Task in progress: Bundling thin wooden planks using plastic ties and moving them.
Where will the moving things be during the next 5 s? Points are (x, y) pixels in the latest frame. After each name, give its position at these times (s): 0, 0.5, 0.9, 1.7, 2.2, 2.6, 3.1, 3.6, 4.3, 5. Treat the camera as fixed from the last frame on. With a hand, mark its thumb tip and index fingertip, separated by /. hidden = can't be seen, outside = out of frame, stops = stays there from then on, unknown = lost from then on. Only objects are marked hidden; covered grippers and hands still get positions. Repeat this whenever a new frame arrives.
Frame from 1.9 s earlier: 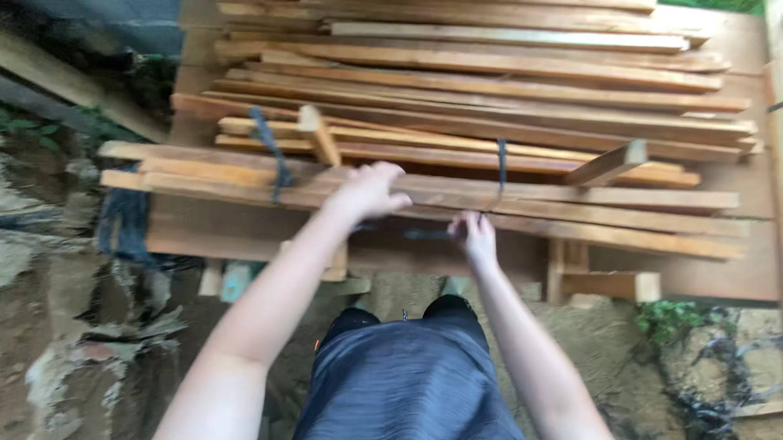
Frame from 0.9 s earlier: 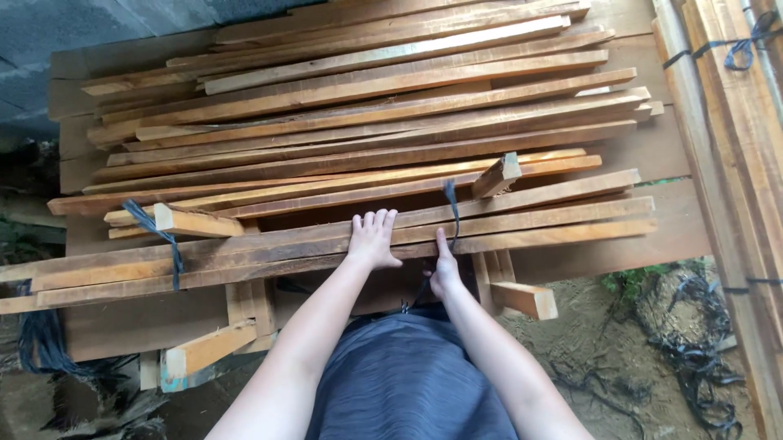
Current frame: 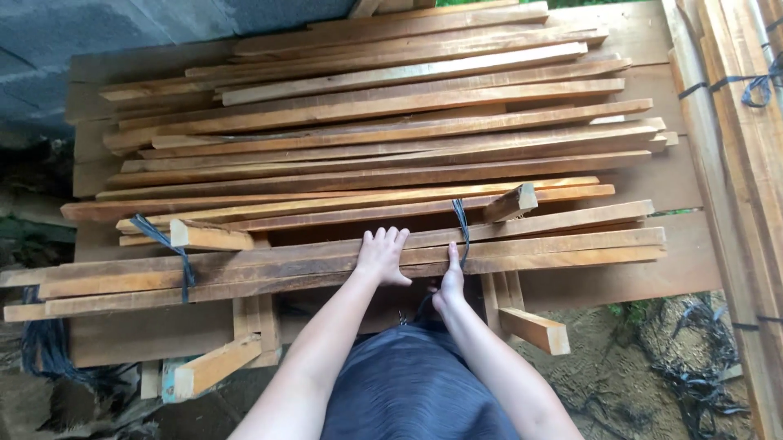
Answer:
dark plastic tie: (462, 259) (462, 259) (463, 258) (467, 264) (466, 259) (421, 301) (444, 279) (448, 256) (453, 222) (436, 216)
left hand: (407, 285)/(404, 232) (406, 285)/(404, 233) (393, 283)/(402, 232) (387, 286)/(403, 237) (385, 279)/(402, 228) (382, 273)/(399, 225) (410, 276)/(400, 229) (426, 224)/(410, 230) (446, 228)/(439, 232) (433, 199)/(437, 195)
right hand: (451, 236)/(446, 252) (451, 236)/(443, 255) (452, 238)/(445, 257) (454, 234)/(447, 265) (461, 248)/(442, 266) (438, 312)/(435, 314) (442, 285)/(443, 291) (445, 280)/(442, 282) (445, 266)/(439, 263) (442, 292)/(442, 300)

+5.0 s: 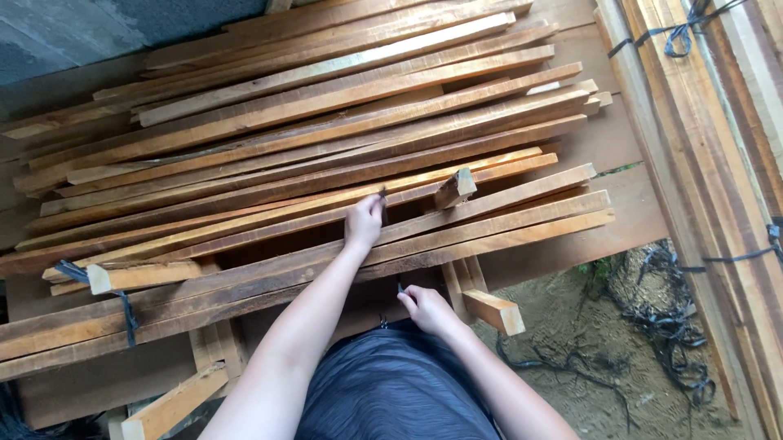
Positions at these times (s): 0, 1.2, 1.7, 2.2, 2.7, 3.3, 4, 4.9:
dark plastic tie: (385, 220) (380, 202) (382, 199) (382, 202) (379, 205) (379, 206) (380, 211) (377, 216)
left hand: (380, 203)/(385, 198) (387, 204)/(387, 203) (393, 200)/(392, 210) (392, 200)/(391, 206) (381, 203)/(385, 215) (389, 211)/(390, 209) (386, 206)/(383, 218) (381, 206)/(379, 219)
right hand: (402, 297)/(404, 304) (380, 218)/(381, 212) (386, 211)/(382, 215) (394, 201)/(387, 206) (390, 198)/(389, 203) (392, 218)/(384, 205) (391, 220)/(388, 220) (382, 246)/(387, 251)

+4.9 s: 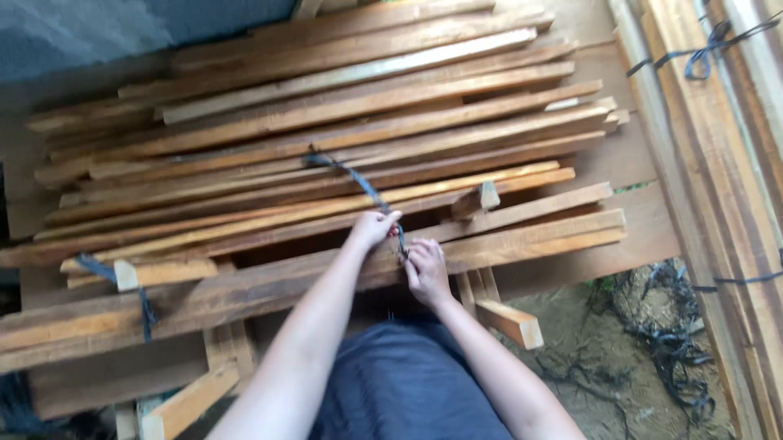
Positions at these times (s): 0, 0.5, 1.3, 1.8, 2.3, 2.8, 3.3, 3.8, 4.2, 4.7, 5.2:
left hand: (399, 216)/(396, 229) (410, 226)/(402, 239) (401, 215)/(407, 231) (410, 220)/(412, 231) (404, 217)/(409, 229) (401, 214)/(407, 227) (393, 222)/(387, 234) (379, 205)/(388, 225) (404, 220)/(393, 226) (402, 210)/(405, 220) (401, 233)/(402, 231)
right hand: (402, 258)/(406, 263) (403, 257)/(407, 263) (404, 263)/(402, 264) (406, 256)/(406, 264) (406, 251)/(404, 258) (408, 245)/(404, 254) (398, 226)/(403, 230) (406, 228)/(398, 232) (400, 234)/(397, 235) (407, 225)/(399, 229) (401, 248)/(415, 232)

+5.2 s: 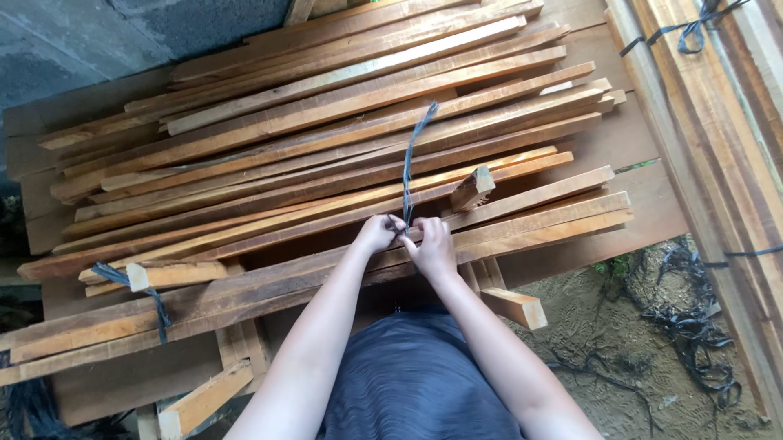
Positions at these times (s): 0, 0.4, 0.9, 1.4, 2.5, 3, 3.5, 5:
left hand: (403, 228)/(405, 227) (403, 234)/(408, 227) (397, 219)/(398, 218) (390, 203)/(394, 201) (413, 203)/(407, 219) (406, 219)/(402, 229) (405, 225)/(404, 225) (402, 208)/(402, 218)
right hand: (403, 242)/(416, 225) (411, 246)/(418, 244) (419, 236)/(417, 235) (414, 237)/(413, 234) (412, 219)/(406, 230) (415, 216)/(408, 223) (411, 232)/(406, 214) (407, 211)/(406, 216)

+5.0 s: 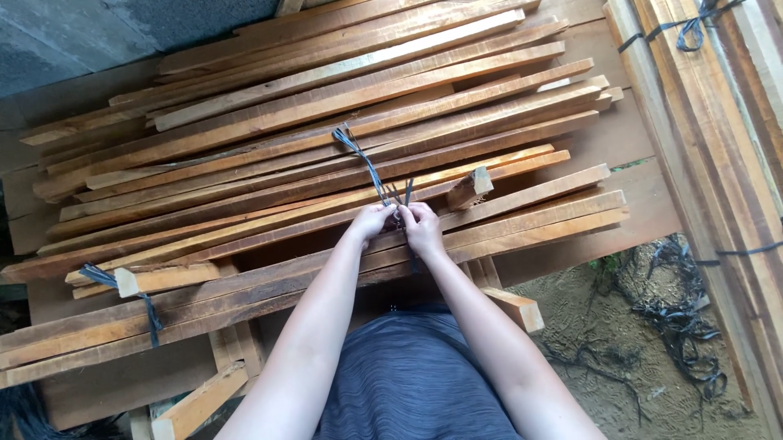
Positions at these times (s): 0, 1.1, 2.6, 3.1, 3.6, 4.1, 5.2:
left hand: (395, 204)/(396, 214) (402, 211)/(400, 210) (395, 201)/(395, 206) (399, 204)/(394, 213) (389, 221)/(388, 230) (398, 225)/(400, 232) (394, 211)/(399, 218)
right hand: (401, 209)/(399, 214) (398, 201)/(399, 199) (393, 210)/(396, 205) (400, 214)/(396, 216) (403, 240)/(405, 242) (401, 236)/(402, 238) (394, 238)/(394, 241)

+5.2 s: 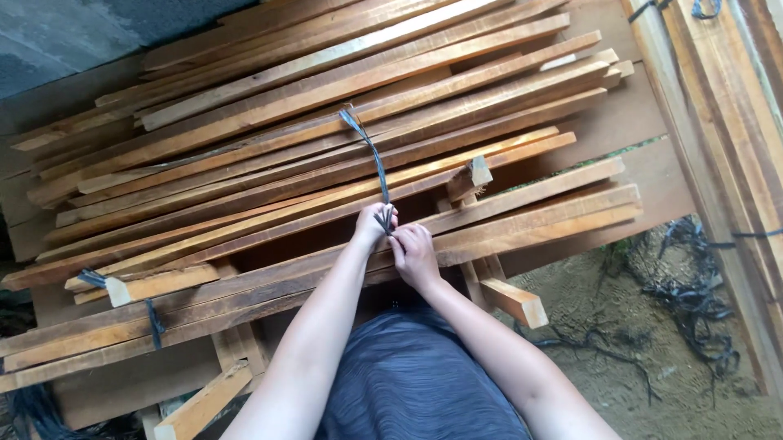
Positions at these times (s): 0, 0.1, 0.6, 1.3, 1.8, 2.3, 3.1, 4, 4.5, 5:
dark plastic tie: (387, 216) (388, 213) (389, 223) (387, 219) (390, 228) (392, 229) (392, 207) (396, 218) (402, 223) (398, 225)
left hand: (391, 206)/(396, 213) (390, 205)/(399, 213) (396, 212)/(394, 225) (389, 196)/(397, 212) (399, 219)/(403, 229) (394, 209)/(400, 224) (395, 202)/(400, 211) (394, 223)/(393, 219) (396, 228)/(395, 226) (387, 208)/(386, 223)
right hand: (390, 237)/(391, 240) (391, 240)/(392, 242) (392, 251)/(393, 251) (394, 242)/(394, 244) (393, 251)/(394, 251) (394, 252)/(397, 255) (393, 223)/(390, 223) (396, 226)/(395, 224) (402, 227)/(403, 228) (400, 228)/(400, 233)

